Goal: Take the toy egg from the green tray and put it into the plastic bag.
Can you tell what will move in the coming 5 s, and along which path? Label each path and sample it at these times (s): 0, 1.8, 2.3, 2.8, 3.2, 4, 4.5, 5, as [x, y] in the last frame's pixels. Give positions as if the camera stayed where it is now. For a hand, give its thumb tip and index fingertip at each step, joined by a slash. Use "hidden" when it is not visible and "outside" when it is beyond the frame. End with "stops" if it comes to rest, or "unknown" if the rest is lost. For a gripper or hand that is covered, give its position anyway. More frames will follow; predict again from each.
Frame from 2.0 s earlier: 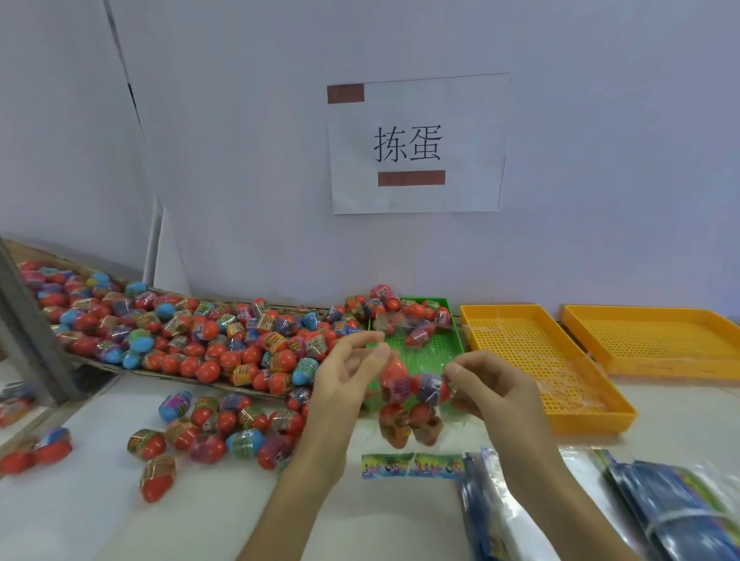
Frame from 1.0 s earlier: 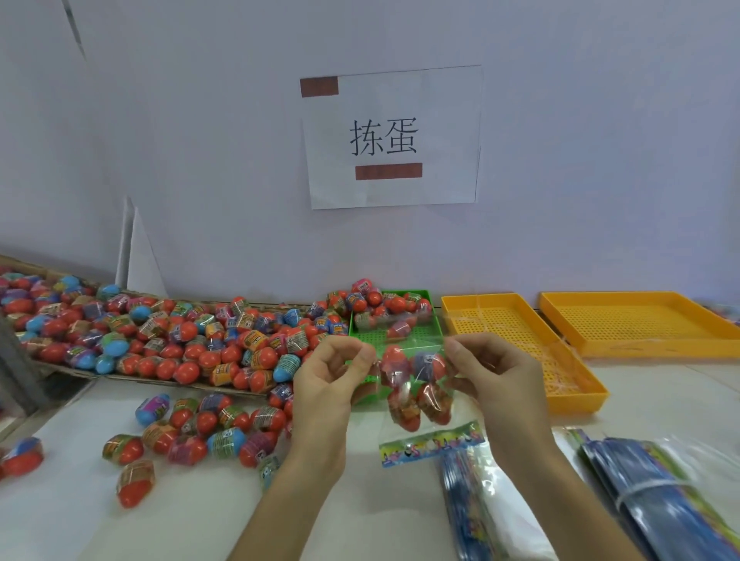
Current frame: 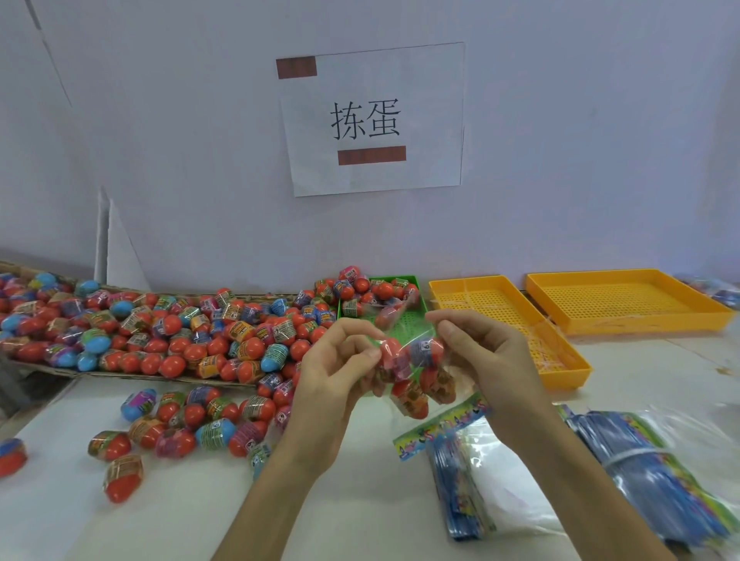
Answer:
clear plastic bag of toy eggs: [421, 379] [417, 402] [414, 391] [411, 375] [406, 396] [410, 391] [409, 368] [398, 371]
left hand: [379, 351]/[388, 344] [356, 365]/[352, 379] [379, 343]/[394, 338] [365, 346]/[356, 356] [398, 360]/[385, 368] [407, 359]/[393, 347] [383, 347]/[385, 337] [360, 346]/[359, 355]
right hand: [438, 326]/[424, 316] [432, 342]/[441, 349] [423, 344]/[420, 347] [439, 347]/[417, 307] [396, 343]/[382, 314] [402, 339]/[373, 356] [425, 325]/[401, 320] [441, 321]/[399, 330]

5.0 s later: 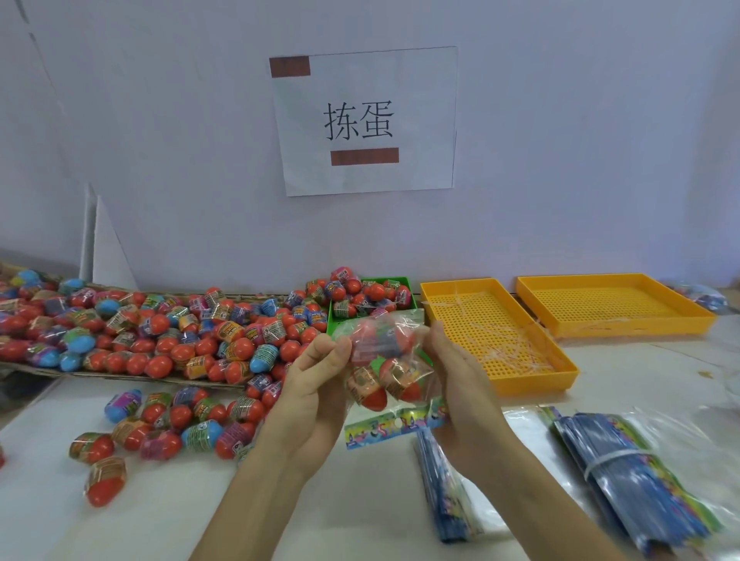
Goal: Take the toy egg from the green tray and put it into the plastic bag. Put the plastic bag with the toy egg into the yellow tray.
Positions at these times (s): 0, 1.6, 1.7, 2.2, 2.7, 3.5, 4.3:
clear plastic bag of toy eggs: [387, 372] [462, 333] [504, 349] hidden hidden hidden hidden
clear plastic bag with colorful header: hidden hidden hidden hidden [512, 470] [430, 386] [401, 362]
left hand: [350, 346]/[348, 356] [361, 328]/[399, 360] [331, 359]/[366, 351] [330, 342]/[391, 338] [329, 336]/[338, 351] [390, 374]/[397, 373] [400, 369]/[395, 379]
right hand: [431, 322]/[390, 331] [490, 319]/[459, 300] [524, 315]/[497, 305] [587, 280]/[571, 278] [457, 441]/[444, 419] [394, 332]/[393, 320] [381, 352]/[397, 353]

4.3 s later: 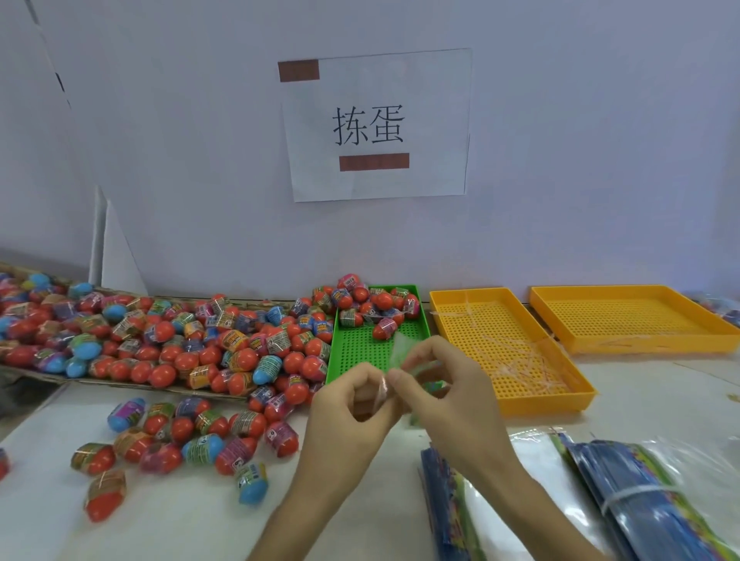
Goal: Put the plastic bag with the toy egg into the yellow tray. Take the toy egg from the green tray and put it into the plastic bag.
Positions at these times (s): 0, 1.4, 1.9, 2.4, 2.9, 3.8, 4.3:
clear plastic bag with colorful header: [407, 382] [409, 363] [410, 362] [420, 365] [433, 361] [331, 384] [298, 376]
left hand: [406, 389]/[400, 400] [396, 385]/[408, 407] [410, 400]/[411, 410] [422, 410]/[423, 418] [418, 409]/[412, 427] [337, 353]/[368, 351] [285, 342]/[324, 339]
right hand: [386, 371]/[403, 373] [425, 371]/[396, 330] [411, 370]/[389, 359] [414, 350]/[389, 321] [415, 350]/[428, 299] [350, 440]/[330, 384] [402, 340]/[393, 321]

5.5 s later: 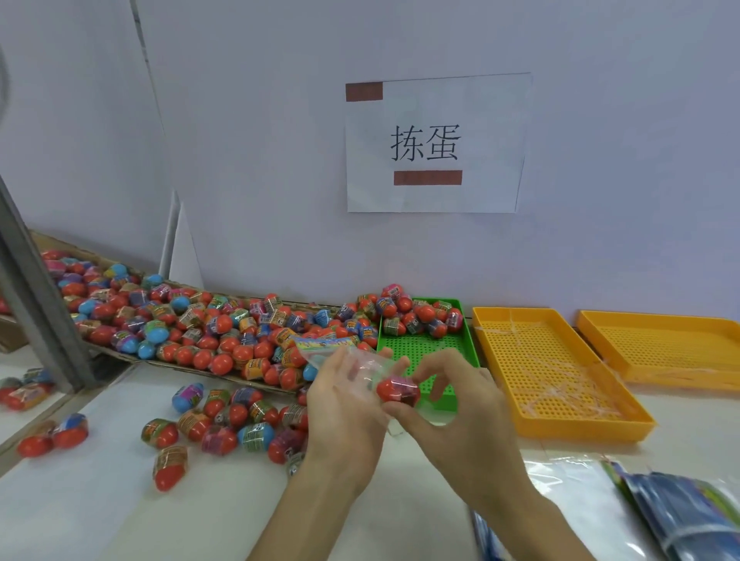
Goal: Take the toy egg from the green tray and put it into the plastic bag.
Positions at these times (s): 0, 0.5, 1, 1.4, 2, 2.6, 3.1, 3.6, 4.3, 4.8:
clear plastic bag with colorful header: [361, 372] [372, 373] [408, 380] [420, 376] [430, 386] [409, 391] [397, 380] [397, 379] [416, 385] [418, 384]
red toy egg with pink wrapper: [398, 391] [369, 369] [417, 372] [424, 367] [443, 374] [400, 377] [381, 368] [379, 368] [408, 378] [414, 379]
red toy egg with orange wrapper: [424, 312] [424, 312] [424, 312] [424, 312] [424, 312] [424, 312] [424, 311] [464, 345] [444, 379] [444, 381]
left hand: [350, 349]/[387, 351] [370, 346]/[390, 350] [423, 382]/[431, 346] [432, 387]/[438, 348] [437, 380]/[459, 383] [397, 371]/[418, 376] [378, 362]/[392, 368] [386, 363]/[393, 367] [409, 365]/[441, 369] [414, 366]/[453, 375]
right hand: [380, 407]/[409, 384] [385, 404]/[420, 356] [407, 387]/[429, 360] [413, 384]/[435, 364] [422, 384]/[452, 364] [453, 399]/[439, 345] [423, 316]/[426, 300] [466, 361]/[473, 337] [444, 397]/[466, 371] [445, 394]/[459, 364]

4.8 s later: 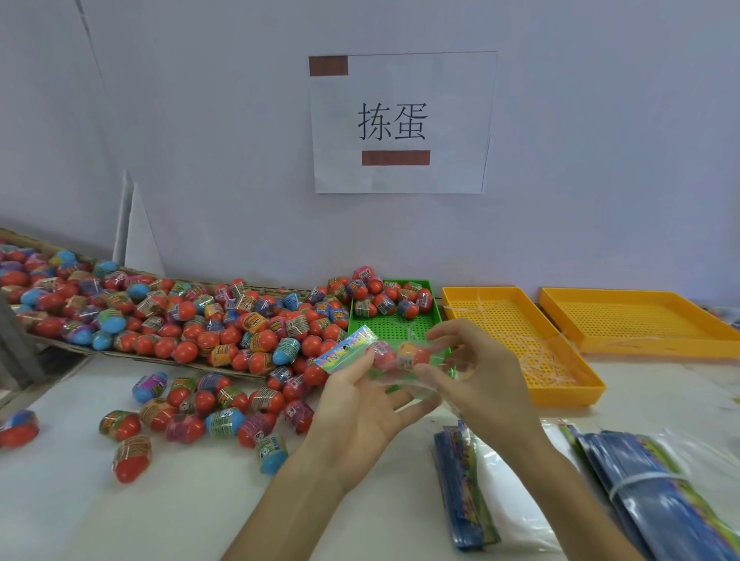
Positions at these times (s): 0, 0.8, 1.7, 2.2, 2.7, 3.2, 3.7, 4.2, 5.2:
clear plastic bag with colorful header: [387, 361] [362, 348] [373, 350] [367, 355] [357, 357] [362, 357] [364, 352] [352, 340] [370, 346]
red toy egg with pink wrapper: [383, 356] [339, 346] [353, 343] [358, 343] hidden hidden hidden hidden [345, 343]
red toy egg with orange wrapper: [412, 356] [369, 341] [386, 342] [389, 340] [380, 340] [372, 347] [364, 355] [351, 353] [382, 355]
red toy egg with blue wrapper: [407, 309] [407, 306] [425, 352] [373, 363] [356, 362] hidden hidden hidden hidden
red toy egg with pink wrapper: [424, 301] [424, 301] [424, 301] [424, 301] [424, 301] [424, 301] [424, 301] [414, 272] [388, 322]
left hand: [383, 344]/[422, 351] [342, 330]/[367, 325] [358, 330]/[369, 331] [352, 330]/[400, 338] [360, 335]/[391, 338] [368, 338]/[397, 336] [364, 334]/[378, 331] [348, 327]/[357, 326] [377, 339]/[404, 327]
right hand: [413, 370]/[426, 339] [411, 313]/[403, 297] [437, 360]/[432, 339] [396, 366]/[385, 353] [399, 378]/[360, 348] [391, 380]/[348, 359] [437, 309]/[418, 299] [421, 285]/[426, 262] [412, 342]/[405, 330]

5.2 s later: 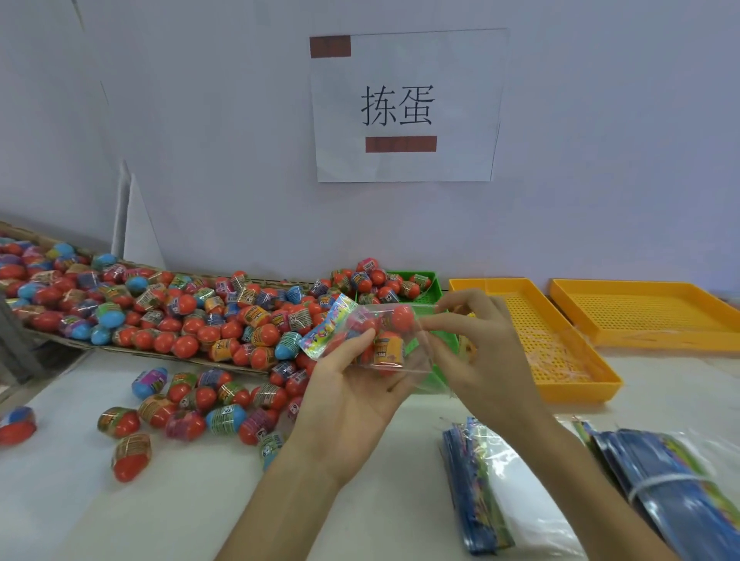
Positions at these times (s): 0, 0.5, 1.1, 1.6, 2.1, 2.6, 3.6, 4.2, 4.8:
clear plastic bag with colorful header: [376, 341] [353, 327] [366, 332] [429, 318] [426, 360] [422, 371] [398, 377] [394, 402] [413, 414]
red toy egg with pink wrapper: [350, 338] [343, 332] [335, 326] [396, 320] [419, 388] [415, 402] [386, 409] [383, 425] hidden
red toy egg with orange wrapper: [388, 350] [357, 340] [375, 344] [453, 315] [442, 353] [434, 367] [410, 369] [408, 384] hidden
red toy egg with blue wrapper: hidden hidden [336, 347] [413, 340] [455, 386] [450, 397] [421, 405] [408, 414] [426, 429]
red toy egg with pink wrapper: [399, 318] [364, 307] [382, 312] [439, 299] [409, 344] [402, 368] [374, 373] [390, 386] [417, 398]
left hand: [383, 334]/[412, 321] [346, 324]/[374, 304] [358, 335]/[393, 325] [346, 313]/[392, 315] [429, 351]/[424, 333] [411, 341]/[408, 341] [366, 333]/[371, 327] [384, 326]/[399, 330] [396, 342]/[419, 343]
right hand: [420, 336]/[412, 323] [421, 310]/[442, 311] [392, 343]/[403, 378] [472, 307]/[474, 315] [443, 316]/[456, 321] [409, 337]/[425, 346] [417, 328]/[418, 332] [412, 334]/[413, 332] [412, 339]/[409, 330]

